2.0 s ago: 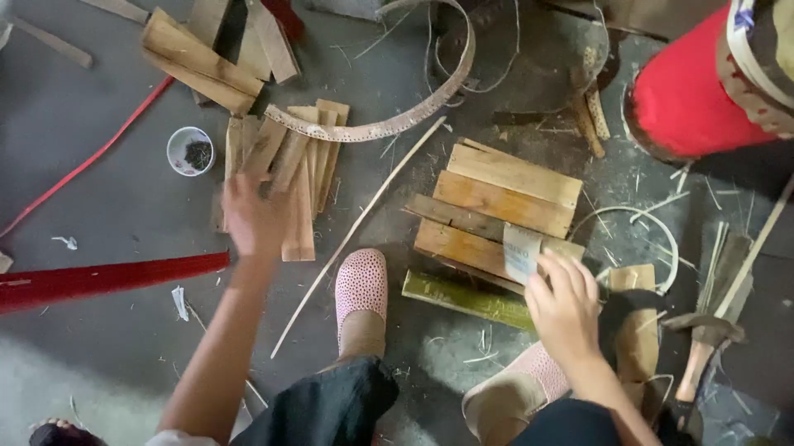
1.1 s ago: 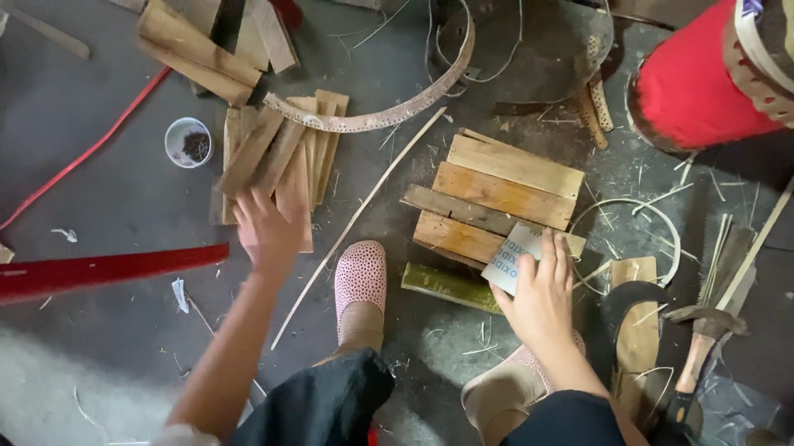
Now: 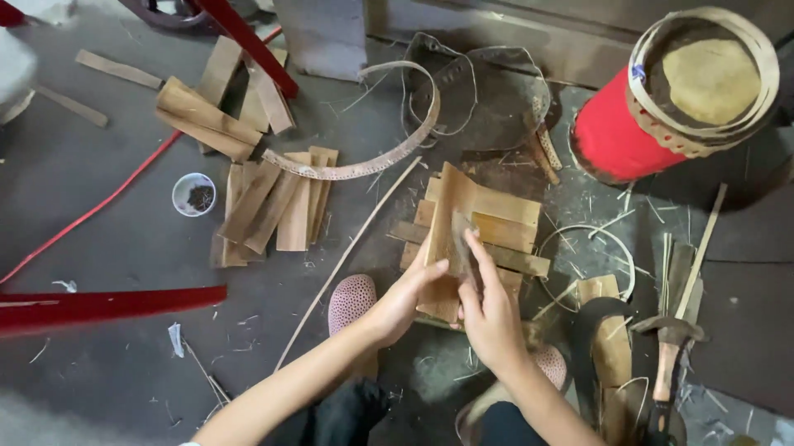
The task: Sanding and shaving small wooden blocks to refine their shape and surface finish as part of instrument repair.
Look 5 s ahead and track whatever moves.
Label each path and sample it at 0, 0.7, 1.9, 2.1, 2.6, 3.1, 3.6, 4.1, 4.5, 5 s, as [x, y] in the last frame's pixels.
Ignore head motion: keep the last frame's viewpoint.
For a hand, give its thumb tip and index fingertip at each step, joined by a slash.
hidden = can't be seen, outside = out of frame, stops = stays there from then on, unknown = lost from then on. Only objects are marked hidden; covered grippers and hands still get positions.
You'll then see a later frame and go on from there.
flat light-brown wooden slat: [449, 242] [481, 257] [477, 256] [476, 247] [475, 256] [474, 261] [467, 265] [470, 268] [468, 263] [467, 280]
maroon sandpaper piece with grey back: [464, 242] [493, 244] [512, 260] [501, 262] [504, 244] [500, 241] [499, 238] [505, 239] [491, 233] [487, 234]
left hand: [449, 261]/[455, 223] [479, 267]/[487, 234] [463, 271]/[469, 247] [465, 259]/[469, 235] [455, 247]/[465, 232] [460, 250]/[470, 235] [447, 260]/[459, 251] [450, 260]/[465, 252] [469, 254]/[476, 240] [466, 257]/[469, 249]
right hand: [466, 282]/[467, 232] [490, 246]/[497, 211] [519, 247]/[530, 218] [499, 262]/[518, 225] [495, 255]/[507, 215] [494, 258]/[501, 217] [498, 257]/[508, 219] [500, 257]/[511, 221] [489, 247]/[493, 214] [485, 254]/[491, 219]

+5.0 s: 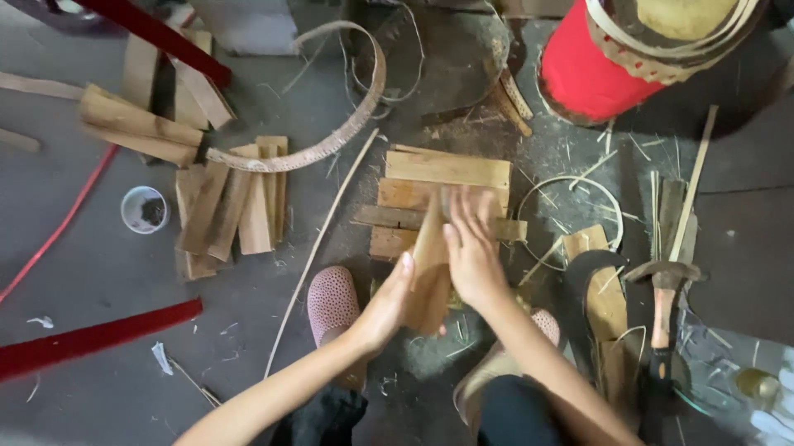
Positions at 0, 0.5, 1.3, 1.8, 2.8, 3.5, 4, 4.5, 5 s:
flat light-brown wooden slat: [429, 263] [428, 265] [430, 260] [351, 226] [432, 244] [458, 268] [457, 275] [457, 231] [475, 241]
maroon sandpaper piece with grey back: [447, 208] [446, 207] [456, 219] [596, 230] [515, 235] [497, 201] [496, 209] [532, 173] [569, 142]
left hand: [414, 243]/[427, 228] [413, 243]/[420, 234] [418, 258]/[426, 241] [338, 230]/[339, 215] [396, 258]/[402, 241] [434, 282]/[453, 262] [441, 279]/[456, 264] [423, 238]/[450, 232] [443, 255]/[483, 268]
right hand: [448, 230]/[449, 191] [450, 225]/[451, 188] [449, 224]/[461, 185] [586, 230]/[586, 226] [519, 258]/[516, 220] [501, 220]/[500, 184] [499, 220]/[499, 184] [551, 165]/[524, 209] [540, 159]/[552, 104]

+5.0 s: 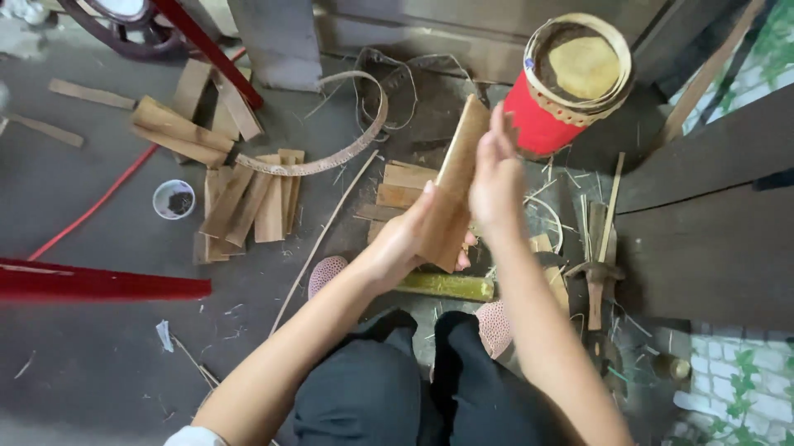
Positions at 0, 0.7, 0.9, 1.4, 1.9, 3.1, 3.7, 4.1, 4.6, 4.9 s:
flat light-brown wooden slat: [455, 183] [424, 215] [431, 196] [435, 210] [431, 198] [426, 165] [427, 168] [420, 172] [447, 188] [428, 187]
maroon sandpaper piece with grey back: [506, 131] [484, 147] [477, 152] [455, 167] [455, 152] hidden hidden [469, 218] [485, 217] [464, 216]
left hand: [438, 180]/[459, 212] [415, 207]/[437, 226] [413, 191]/[430, 213] [416, 204]/[440, 223] [408, 205]/[438, 237] [440, 217]/[421, 176] [434, 214]/[416, 178] [422, 205]/[407, 172] [272, 275]/[286, 285] [299, 329]/[297, 336]
right hand: [491, 137]/[498, 113] [459, 145]/[472, 116] [444, 163]/[455, 113] [456, 203]/[449, 148] [466, 182]/[460, 133] [453, 215]/[466, 160] [457, 210]/[463, 162] [467, 195]/[450, 191] [460, 208]/[465, 205] [444, 213]/[446, 212]

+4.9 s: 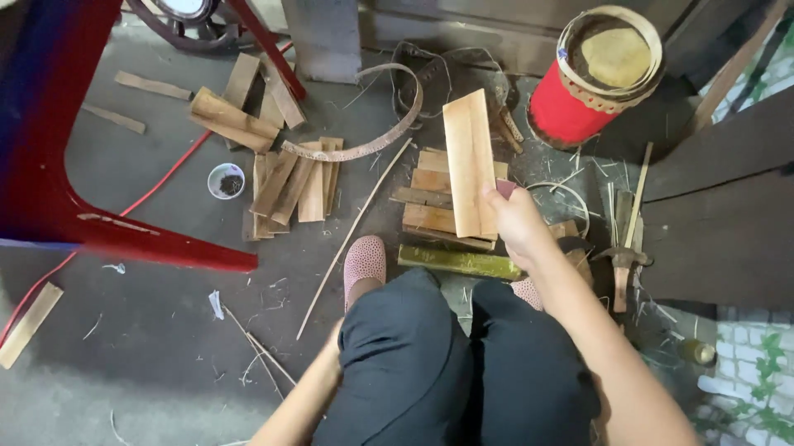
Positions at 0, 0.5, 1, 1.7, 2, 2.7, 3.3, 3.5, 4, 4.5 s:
flat light-brown wooden slat: [471, 164] [484, 146] [475, 170] [491, 188] [489, 197] [520, 192] [494, 172] [497, 177] [503, 175] [519, 191]
maroon sandpaper piece with grey back: [505, 191] [515, 184] [530, 161] [558, 116] [564, 116] [576, 169] [538, 157] [536, 168] [541, 167] [530, 159]
left hand: [336, 304]/[333, 312] [431, 186]/[416, 158] [475, 142]/[463, 162] [471, 155]/[499, 201] [481, 152]/[503, 183] [510, 167]/[515, 168] [491, 176]/[495, 153] [498, 185]/[496, 156] [503, 186]/[503, 154] [520, 207]/[525, 176]
right hand: [487, 187]/[487, 188] [486, 174]/[492, 169] [540, 177]/[527, 159] [539, 137]/[561, 92] [523, 133]/[541, 88] [612, 117]/[594, 137] [573, 124]/[541, 118] [560, 141]/[534, 138] [577, 143]/[545, 136] [587, 148]/[542, 137]

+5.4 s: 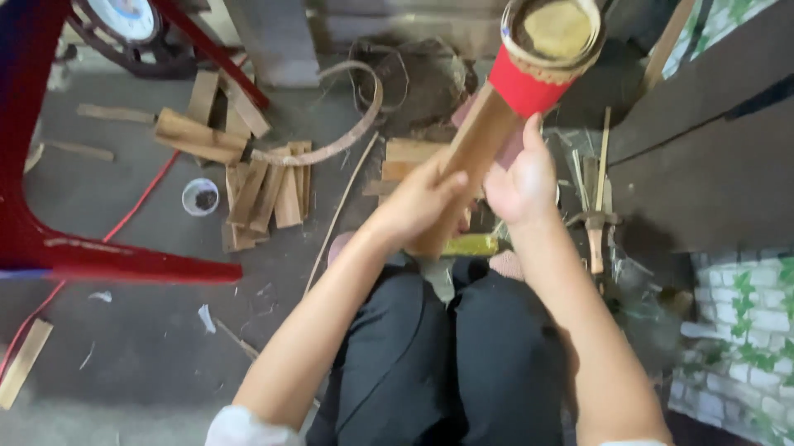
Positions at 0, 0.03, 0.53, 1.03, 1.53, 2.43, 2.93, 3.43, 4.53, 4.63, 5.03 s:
flat light-brown wooden slat: [469, 164] [464, 158] [473, 159] [409, 145] [465, 140] [466, 167] [480, 158] [476, 159] [466, 158] [435, 151] [404, 149]
maroon sandpaper piece with grey back: [499, 140] [501, 140] [510, 123] [516, 125] [502, 149] [518, 140] [508, 129] [502, 136] [511, 141] [526, 140] [553, 183]
left hand: [466, 174]/[469, 144] [464, 170]/[467, 141] [473, 183]/[475, 147] [405, 130]/[409, 122] [460, 182]/[441, 118] [460, 178]/[466, 171] [464, 171]/[461, 179] [461, 169]/[455, 194] [461, 162]/[452, 195] [414, 133]/[444, 178] [369, 134]/[436, 172]
right hand: [539, 100]/[498, 92] [540, 97]/[498, 86] [560, 101]/[520, 91] [570, 110]/[530, 106] [515, 106]/[498, 102] [552, 109]/[511, 93] [551, 113]/[514, 113] [540, 118]/[512, 121] [546, 121]/[524, 127] [566, 126]/[552, 135] [584, 163]/[564, 160]

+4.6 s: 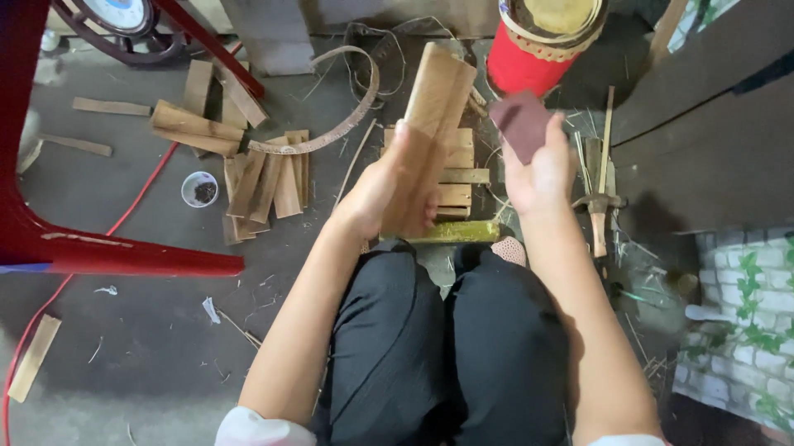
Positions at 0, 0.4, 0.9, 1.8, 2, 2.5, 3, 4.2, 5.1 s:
flat light-brown wooden slat: [427, 139] [396, 138] [400, 44] [397, 169] [392, 170] [410, 124] [390, 147] [385, 152] [419, 150]
maroon sandpaper piece with grey back: [521, 125] [549, 168] [526, 121] [474, 224] [460, 220] [481, 168] [470, 181] [465, 181] [484, 184]
left hand: [404, 121]/[437, 166] [359, 123]/[429, 160] [359, 8]/[400, 37] [369, 161]/[403, 154] [360, 167]/[401, 156] [382, 115]/[413, 124] [359, 142]/[406, 138] [378, 143]/[407, 144] [396, 140]/[426, 145]
right hand: [561, 110]/[548, 120] [581, 147]/[561, 144] [545, 77]/[506, 73] [496, 213]/[487, 189] [476, 218]/[476, 186] [501, 147]/[497, 140] [492, 194]/[485, 187] [483, 164]/[484, 151] [491, 183]/[487, 176]

